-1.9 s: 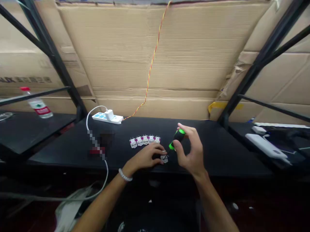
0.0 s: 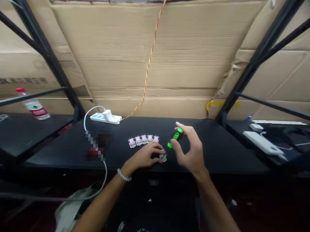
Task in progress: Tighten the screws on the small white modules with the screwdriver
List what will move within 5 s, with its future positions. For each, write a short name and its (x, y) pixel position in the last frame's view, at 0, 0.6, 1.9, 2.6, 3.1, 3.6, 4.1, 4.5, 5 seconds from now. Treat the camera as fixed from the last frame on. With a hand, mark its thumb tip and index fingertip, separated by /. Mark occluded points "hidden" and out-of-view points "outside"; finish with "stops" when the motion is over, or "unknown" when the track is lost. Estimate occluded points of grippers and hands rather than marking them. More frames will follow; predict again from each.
green and black screwdriver: (174, 139) (182, 137) (199, 133) (205, 132) (200, 132) (180, 137) (174, 141) stops
small white and purple module: (163, 157) (163, 157) hidden (172, 149) stops
small white and purple module: (156, 139) (156, 139) (156, 139) (156, 139) (158, 143) (159, 156) stops
left hand: (164, 163)/(167, 156) (164, 162)/(167, 156) (168, 158)/(172, 157) (167, 154)/(173, 145) (152, 146)/(158, 142) (157, 161)/(158, 157) stops
right hand: (174, 139)/(175, 123) (180, 135)/(184, 121) (197, 129)/(204, 119) (201, 128)/(209, 118) (198, 128)/(204, 119) (179, 134)/(180, 125) (172, 137)/(174, 127) (169, 141)/(169, 129) (168, 138)/(171, 128)

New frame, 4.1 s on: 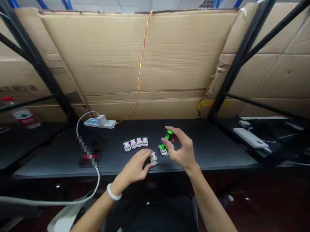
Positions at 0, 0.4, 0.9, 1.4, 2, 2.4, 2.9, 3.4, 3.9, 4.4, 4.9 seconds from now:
right hand: (164, 139)/(164, 128) (161, 142)/(160, 131) (160, 139)/(162, 130) (163, 138)/(161, 125) (160, 141)/(160, 128) (161, 139)/(161, 129) (167, 138)/(161, 124) (163, 141)/(161, 126) (167, 139)/(163, 122) (168, 139)/(163, 122) (162, 141)/(162, 126)

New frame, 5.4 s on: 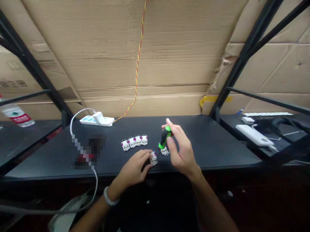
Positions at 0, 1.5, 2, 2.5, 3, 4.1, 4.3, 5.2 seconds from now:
green and black screwdriver: (164, 139) (165, 140) (166, 142) (165, 143) (162, 143) (165, 139) (166, 141) (178, 136)
right hand: (169, 139)/(165, 120) (168, 142)/(163, 122) (164, 144)/(163, 122) (161, 144)/(166, 120) (165, 147)/(159, 129) (167, 143)/(165, 120) (163, 142)/(163, 123) (178, 136)/(181, 115)

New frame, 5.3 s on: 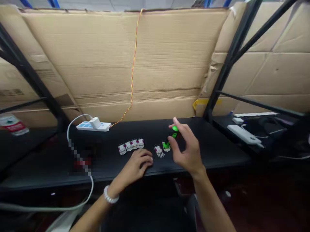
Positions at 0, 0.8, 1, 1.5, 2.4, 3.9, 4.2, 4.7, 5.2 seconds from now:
green and black screwdriver: (170, 139) (179, 135) (176, 135) (159, 141) (155, 143) (154, 147) (156, 148) (155, 144) (154, 144)
left hand: (151, 161)/(153, 166) (156, 157)/(156, 159) (153, 162)/(157, 156) (149, 165)/(154, 158) (150, 166)/(153, 160) stops
right hand: (171, 137)/(172, 117) (178, 134)/(179, 117) (173, 134)/(175, 119) (156, 140)/(158, 127) (153, 143)/(155, 130) (156, 145)/(150, 131) (151, 146)/(151, 135) (156, 144)/(153, 128) (158, 144)/(151, 128)

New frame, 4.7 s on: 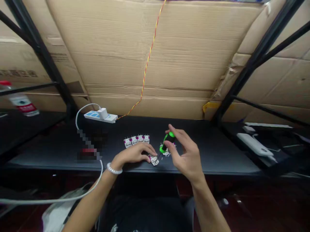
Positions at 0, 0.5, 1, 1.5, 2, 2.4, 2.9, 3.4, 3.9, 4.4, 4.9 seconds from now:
right hand: (167, 142)/(167, 125) (169, 142)/(165, 124) (164, 142)/(167, 130) (162, 142)/(165, 132) (166, 140)/(164, 127) (166, 142)/(164, 129) (160, 143)/(167, 132) (166, 141)/(167, 126) stops

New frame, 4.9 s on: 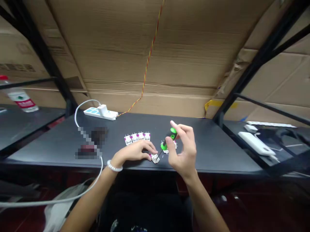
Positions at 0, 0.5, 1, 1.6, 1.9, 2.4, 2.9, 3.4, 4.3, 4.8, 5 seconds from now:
green and black screwdriver: (169, 140) (167, 138) (167, 140) (170, 140) (170, 140) (171, 139) (177, 135) (180, 134) (193, 132) stops
left hand: (153, 161)/(158, 156) (153, 161)/(159, 157) (153, 161)/(158, 156) (154, 160)/(158, 156) (154, 161)/(159, 156) (154, 161)/(158, 157) (153, 160)/(160, 155) (155, 162)/(162, 158) (159, 162)/(166, 163) (160, 159)/(165, 161) (159, 155)/(164, 157)
right hand: (169, 138)/(170, 121) (173, 140)/(171, 120) (169, 140)/(168, 123) (176, 141)/(172, 120) (170, 139)/(173, 118) (169, 138)/(174, 119) (175, 133)/(179, 118) (177, 133)/(181, 119) (189, 130)/(197, 117) stops

